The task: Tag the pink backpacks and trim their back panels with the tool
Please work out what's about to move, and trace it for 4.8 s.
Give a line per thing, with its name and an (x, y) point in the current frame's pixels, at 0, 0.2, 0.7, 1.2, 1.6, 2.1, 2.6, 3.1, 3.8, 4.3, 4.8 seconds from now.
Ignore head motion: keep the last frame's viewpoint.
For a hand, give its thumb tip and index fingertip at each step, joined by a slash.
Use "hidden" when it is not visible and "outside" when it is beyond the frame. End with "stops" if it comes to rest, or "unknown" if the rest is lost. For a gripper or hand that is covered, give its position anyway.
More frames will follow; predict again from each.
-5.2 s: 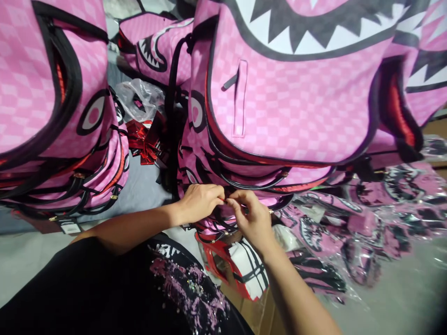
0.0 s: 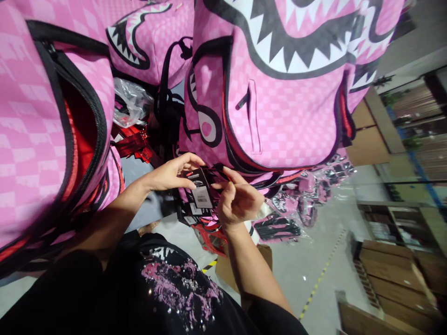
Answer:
black hang tag with white label: (200, 190) (191, 185) (201, 183) (207, 185) (208, 188) hidden hidden hidden hidden hidden hidden
left hand: (196, 187)/(203, 166) (194, 174)/(192, 165) (199, 171)/(209, 168) (208, 178)/(211, 179) (207, 181)/(210, 181) (197, 177)/(202, 182) (196, 182)/(204, 181) (197, 178)/(203, 183) (204, 182)/(210, 183) (202, 182)/(210, 183) (199, 182)/(206, 184)
right hand: (228, 185)/(231, 187) (218, 183)/(220, 182) (218, 179)/(207, 175) (221, 180)/(215, 181) (220, 182)/(208, 181) (223, 181)/(211, 184) (226, 178)/(217, 183) (228, 178)/(220, 183) (224, 182)/(217, 184) (226, 181)/(218, 185) (221, 182)/(215, 185)

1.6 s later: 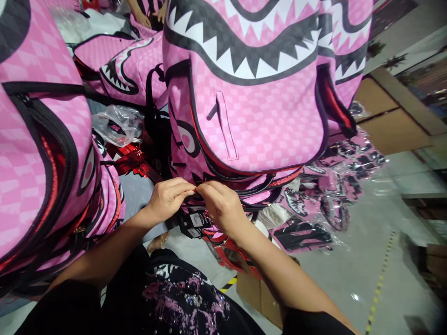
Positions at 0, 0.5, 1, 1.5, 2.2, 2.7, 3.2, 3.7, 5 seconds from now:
black hang tag with white label: (195, 198) hidden hidden hidden hidden hidden hidden hidden (189, 187)
left hand: (191, 190)/(195, 191) (184, 188)/(190, 192) (185, 192)/(193, 191) (184, 189)/(191, 193) (190, 192)/(197, 193) (189, 192)/(196, 193) (186, 192)/(194, 194) (188, 193)/(195, 193) (142, 157)/(133, 151)
right hand: (204, 191)/(194, 190) (208, 190)/(197, 193) (212, 185)/(203, 191) (214, 186)/(205, 192) (210, 190)/(202, 193) (209, 189)/(203, 194) (204, 191)/(200, 194) (200, 192)/(197, 193) (194, 216)/(188, 204)

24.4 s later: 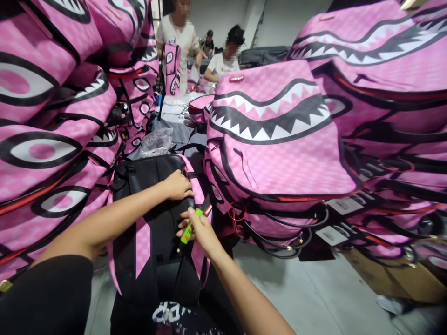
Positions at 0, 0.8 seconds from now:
pink shark backpack with black back panel: (158, 228) (157, 216)
green trimming tool: (191, 226) (213, 207)
left hand: (196, 197)/(187, 192) (182, 204)/(179, 197)
right hand: (188, 206)/(179, 216) (199, 197)/(200, 198)

